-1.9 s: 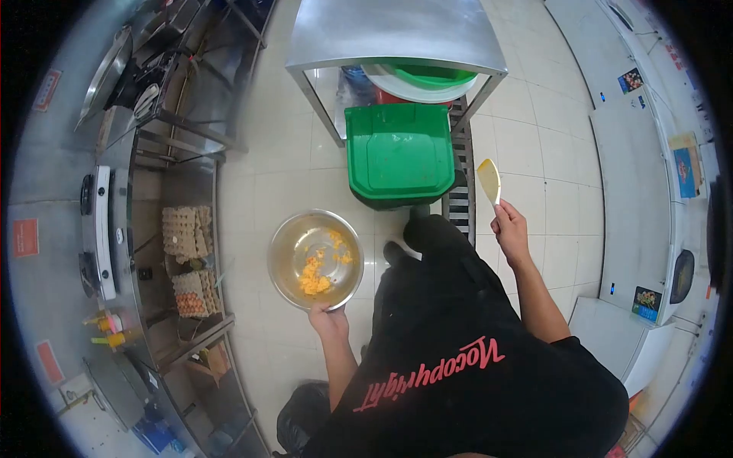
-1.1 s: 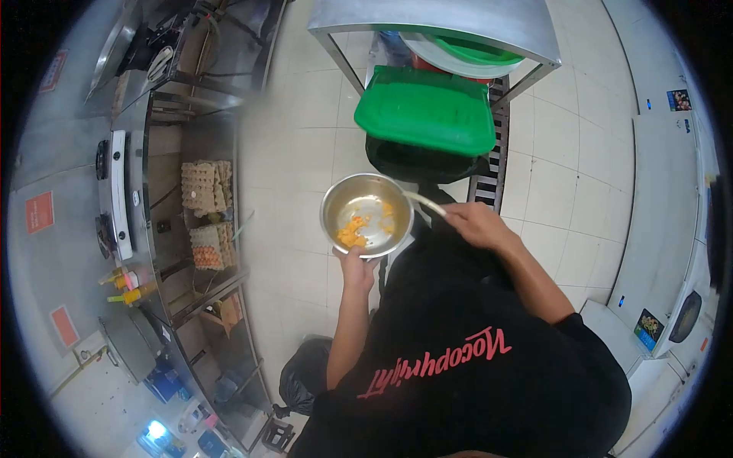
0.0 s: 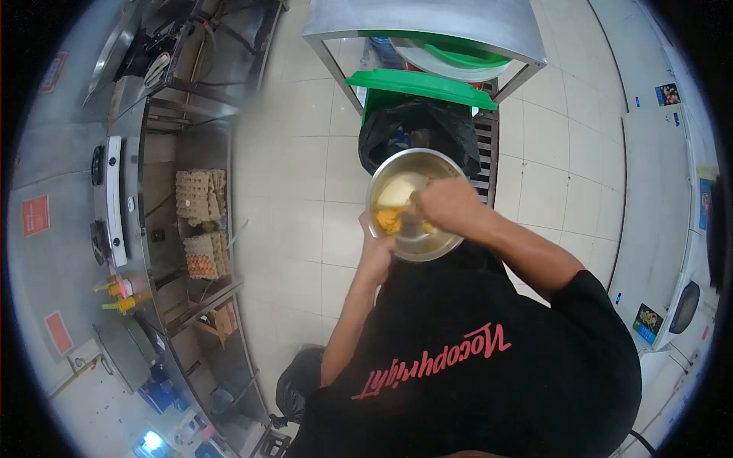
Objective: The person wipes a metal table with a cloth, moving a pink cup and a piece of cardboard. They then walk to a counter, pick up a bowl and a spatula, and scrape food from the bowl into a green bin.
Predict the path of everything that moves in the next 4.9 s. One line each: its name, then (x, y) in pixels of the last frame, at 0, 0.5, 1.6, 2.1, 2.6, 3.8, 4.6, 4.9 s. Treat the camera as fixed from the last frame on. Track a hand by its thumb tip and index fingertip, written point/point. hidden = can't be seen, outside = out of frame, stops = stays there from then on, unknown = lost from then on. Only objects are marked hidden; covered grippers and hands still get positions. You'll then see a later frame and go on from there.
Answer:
stainless steel mixing bowl: (418, 205) (415, 211) (410, 220) (404, 204) (409, 181) (422, 122) (408, 132) (407, 125)
pale yellow spatula: (404, 195) (408, 198) (430, 226) (426, 229) (412, 182) (428, 131) (414, 136) (422, 135)
left hand: (397, 242)/(379, 207) (395, 244)/(378, 214) (393, 252)/(376, 224) (395, 237)/(373, 216) (401, 198)/(384, 187) (411, 133)/(418, 107) (388, 140)/(387, 118) (388, 133)/(387, 113)
right hand: (424, 207)/(429, 205) (427, 209)/(431, 207) (448, 230)/(450, 228) (441, 234)/(444, 233) (428, 187)/(429, 190) (435, 139)/(435, 141) (421, 152)/(421, 151) (430, 153)/(428, 155)

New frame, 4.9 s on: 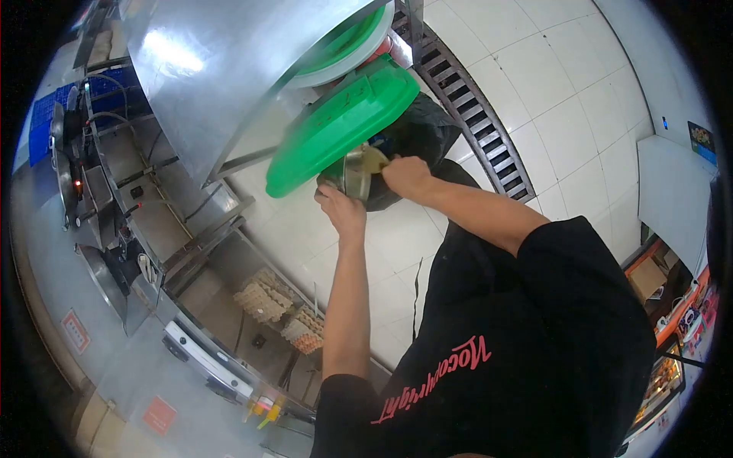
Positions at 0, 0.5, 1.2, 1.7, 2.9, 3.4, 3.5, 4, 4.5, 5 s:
stainless steel mixing bowl: (353, 173) (362, 186) (372, 190) (362, 175) (359, 176) (368, 189) (384, 190) (397, 226) (418, 252) (397, 281)
pale yellow spatula: (376, 163) (371, 161) (362, 176) (378, 193) (388, 183) (388, 195) (378, 203) (414, 252) (419, 276) (417, 324)
left hand: (345, 197)/(327, 182) (340, 196)/(318, 178) (353, 211)/(334, 195) (352, 212)/(326, 188) (360, 215)/(340, 192) (370, 234)/(353, 210) (386, 237)/(371, 212) (405, 273)/(386, 246) (429, 292)/(414, 270) (423, 319)/(400, 298)
right hand: (397, 175)/(398, 175) (393, 176)/(391, 171) (384, 187)/(388, 185) (394, 191)/(397, 188) (413, 186)/(413, 181) (405, 203)/(408, 199) (401, 207)/(403, 204) (439, 253)/(442, 247) (444, 278)/(445, 266) (430, 321)/(437, 312)

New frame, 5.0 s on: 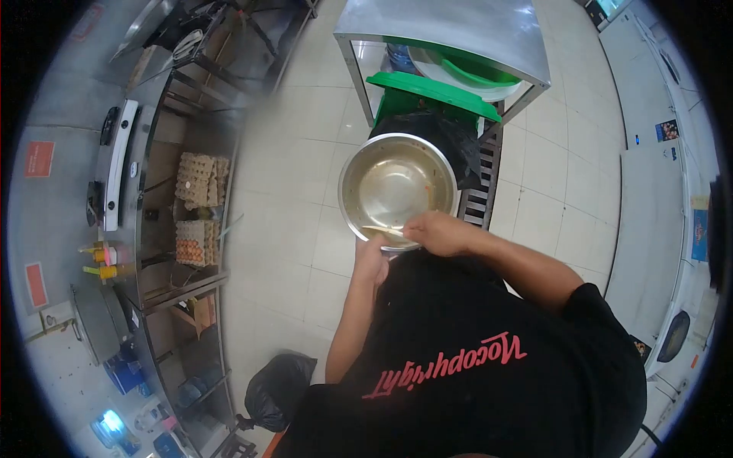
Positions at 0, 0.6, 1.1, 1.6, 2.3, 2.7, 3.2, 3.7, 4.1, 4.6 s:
stainless steel mixing bowl: (397, 191) (389, 202) (394, 185) (395, 174) (408, 181) (400, 151) (421, 131) (433, 144) (415, 131) (343, 156)
pale yellow spatula: (387, 231) (379, 227) (379, 200) (427, 212) (443, 145) (416, 148) (418, 160) (419, 167) (419, 171) (461, 178)
left hand: (386, 240)/(379, 214) (379, 248)/(373, 223) (381, 234)/(355, 197) (379, 230)/(352, 192) (381, 231)/(359, 184) (378, 192)/(356, 144) (397, 154)/(406, 124) (405, 150)/(421, 132) (394, 140)/(399, 117) (344, 189)/(323, 177)
right hand: (407, 231)/(409, 236) (395, 229)/(398, 233) (409, 215)/(404, 205) (452, 206)/(461, 206) (470, 170)/(473, 170) (441, 160)/(432, 154) (432, 145)/(430, 144) (423, 164)/(425, 163) (423, 178)/(426, 174) (463, 196)/(466, 203)

